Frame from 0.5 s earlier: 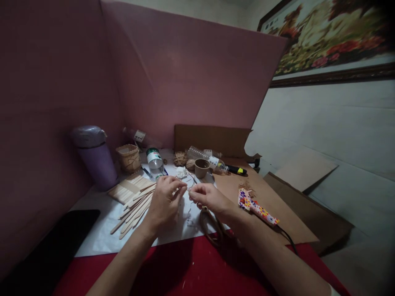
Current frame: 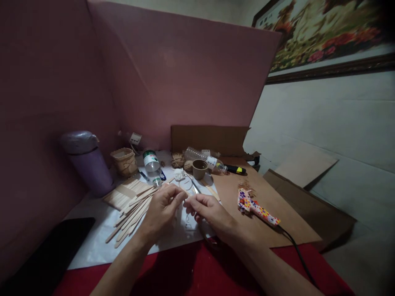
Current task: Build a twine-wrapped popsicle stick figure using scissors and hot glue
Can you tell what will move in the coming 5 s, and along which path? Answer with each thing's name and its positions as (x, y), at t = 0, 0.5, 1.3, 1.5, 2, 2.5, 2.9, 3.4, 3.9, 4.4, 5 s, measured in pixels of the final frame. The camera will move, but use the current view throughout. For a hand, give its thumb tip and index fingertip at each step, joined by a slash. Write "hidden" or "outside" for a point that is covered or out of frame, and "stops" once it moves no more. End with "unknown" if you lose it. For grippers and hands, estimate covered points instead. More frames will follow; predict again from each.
twine-wrapped popsicle stick cylinder: hidden hidden (177, 206) (180, 205) (191, 203) (193, 207) stops
short piece of twine: (186, 198) (190, 200) (191, 202) (194, 194) (197, 193) (196, 195) (196, 195) (197, 194) (198, 193) (196, 196) (195, 197)
left hand: (186, 192)/(185, 204) (191, 196)/(193, 204) (180, 203)/(171, 181) (183, 199)/(174, 182) (190, 202)/(192, 184) (192, 205)/(191, 182) (192, 205)/(191, 183) (191, 205)/(192, 185) (191, 205)/(192, 187) stops
right hand: (186, 199)/(186, 211) (191, 206)/(191, 209) (191, 204)/(194, 201) (195, 197)/(195, 194) (198, 194)/(198, 195) (198, 196)/(198, 199) (199, 197)/(197, 199) (199, 195)/(199, 198) (198, 194)/(199, 197) (197, 197)/(197, 202) (197, 196)/(199, 201)

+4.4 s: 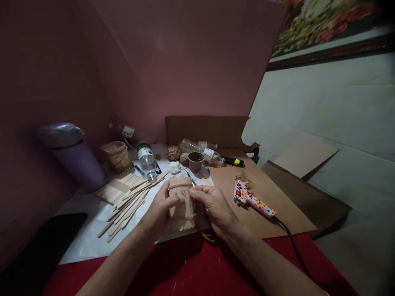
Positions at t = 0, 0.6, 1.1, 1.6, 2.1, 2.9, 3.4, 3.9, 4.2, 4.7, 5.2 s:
left hand: (183, 199)/(185, 182) (185, 198)/(185, 182) (193, 195)/(184, 181) (189, 196)/(185, 183) (189, 197)/(186, 184) (187, 187)/(187, 183) (184, 185)/(183, 183) stops
right hand: (189, 191)/(190, 196) (189, 190)/(191, 194) (190, 190)/(193, 196) (191, 189)/(192, 194) (190, 190)/(191, 194) (190, 189)/(191, 195) (194, 184)/(192, 181) (190, 195)/(189, 188) (191, 195)/(190, 188) (192, 196)/(192, 188) (193, 192)/(190, 196)

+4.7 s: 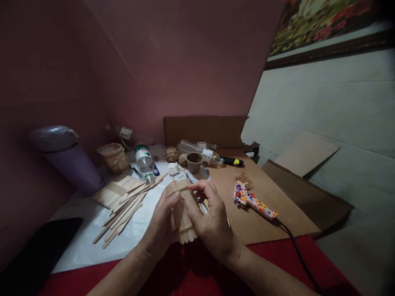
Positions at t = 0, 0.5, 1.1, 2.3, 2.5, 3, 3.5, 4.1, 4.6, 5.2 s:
twine-wrapped popsicle stick cylinder: (182, 211) (182, 211) (162, 194) (179, 214) stops
left hand: (179, 192)/(186, 184) (179, 190)/(179, 179) (160, 180)/(163, 175) (178, 191)/(174, 175) (177, 191)/(171, 172) (180, 191)/(174, 174) (177, 191)/(171, 173) (179, 190)/(174, 174) (182, 191)/(175, 174) (178, 188)/(173, 173)
right hand: (189, 200)/(189, 191) (190, 195)/(187, 200) (200, 185)/(194, 184) (186, 202)/(180, 198) (186, 204)/(178, 202) (192, 201)/(188, 207) (187, 203)/(183, 204) (191, 199)/(186, 200) (189, 206)/(185, 209) (188, 203)/(185, 200)

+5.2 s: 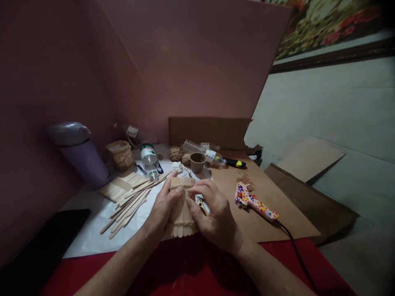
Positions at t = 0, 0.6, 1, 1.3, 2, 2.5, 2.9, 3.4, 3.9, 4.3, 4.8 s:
left hand: (183, 185)/(177, 171) (186, 188)/(176, 169) (182, 185)/(175, 170) (182, 185)/(172, 169) (182, 184)/(178, 172) (181, 184)/(174, 170) (183, 186)/(173, 170) (185, 185)/(177, 172) (182, 183)/(177, 171) (184, 184)/(175, 171) (177, 179)/(169, 167)
right hand: (192, 199)/(189, 196) (193, 198)/(191, 205) (198, 195)/(193, 196) (191, 200)/(185, 201) (196, 197)/(191, 198) (193, 196)/(187, 195) (195, 197)/(190, 201) (195, 198)/(191, 200) (198, 190)/(200, 196) (195, 201)/(185, 198) (196, 198)/(192, 203)

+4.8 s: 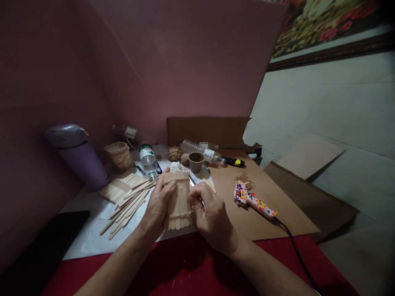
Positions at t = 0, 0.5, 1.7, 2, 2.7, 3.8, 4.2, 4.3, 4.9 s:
twine-wrapped popsicle stick cylinder: (179, 201) (180, 201) (181, 203) (180, 196) (184, 203) (181, 201) (185, 204) (184, 201) (184, 188)
left hand: (175, 179)/(168, 167) (181, 185)/(174, 170) (181, 183)/(173, 171) (183, 186)/(169, 167) (181, 183)/(174, 170) (185, 186)/(176, 171) (182, 185)/(179, 174) (181, 184)/(177, 176) (179, 186)/(170, 169)
right hand: (194, 198)/(189, 203) (192, 197)/(186, 199) (193, 194)/(188, 193) (191, 194)/(188, 198) (195, 190)/(192, 194) (193, 195)/(189, 201) (203, 185)/(201, 187) (201, 184)/(198, 184) (195, 202)/(184, 176)

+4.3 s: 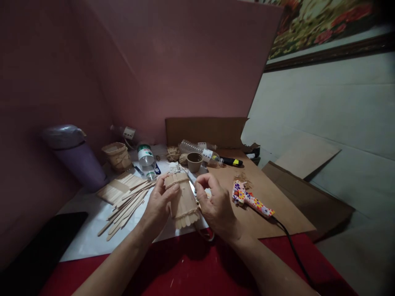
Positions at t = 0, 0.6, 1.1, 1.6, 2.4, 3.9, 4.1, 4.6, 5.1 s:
twine-wrapped popsicle stick cylinder: (182, 201) (182, 188) (186, 181) (188, 181) (190, 181) (186, 180) (187, 181) stops
left hand: (179, 184)/(176, 176) (177, 186)/(168, 170) (181, 187)/(171, 171) (186, 193)/(176, 174) (187, 191)/(177, 174) (179, 187)/(170, 173) (183, 190)/(173, 174) (184, 198)/(177, 175) (181, 189)/(171, 172)
right hand: (199, 184)/(196, 183) (194, 202)/(182, 176) (188, 192)/(185, 193) (191, 191)/(187, 193) (193, 189)/(190, 191) (193, 189)/(185, 188) (190, 190)/(186, 191) (191, 191)/(186, 196) (218, 171)/(214, 172)

